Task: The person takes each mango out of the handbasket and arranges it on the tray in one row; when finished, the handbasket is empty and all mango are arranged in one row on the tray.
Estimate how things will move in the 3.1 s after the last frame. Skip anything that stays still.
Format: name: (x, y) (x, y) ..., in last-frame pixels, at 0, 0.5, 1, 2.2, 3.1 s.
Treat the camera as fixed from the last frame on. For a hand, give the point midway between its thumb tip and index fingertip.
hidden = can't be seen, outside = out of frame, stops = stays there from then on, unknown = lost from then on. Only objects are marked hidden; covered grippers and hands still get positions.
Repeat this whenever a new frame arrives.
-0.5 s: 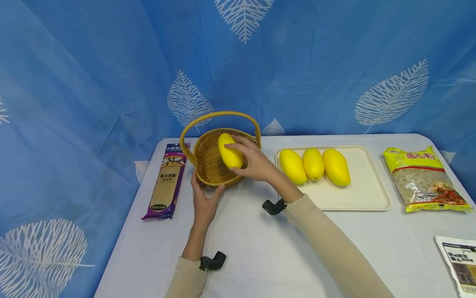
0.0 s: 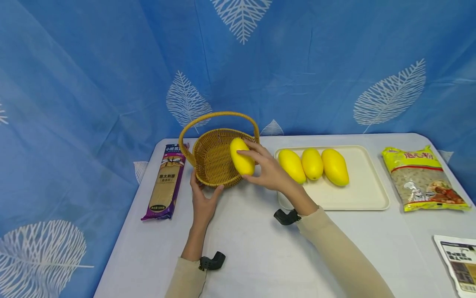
yellow mango: (242, 156) (255, 162) (267, 160) (353, 150) (359, 168)
right hand: (242, 165) (255, 171) (268, 169) (352, 157) (359, 171)

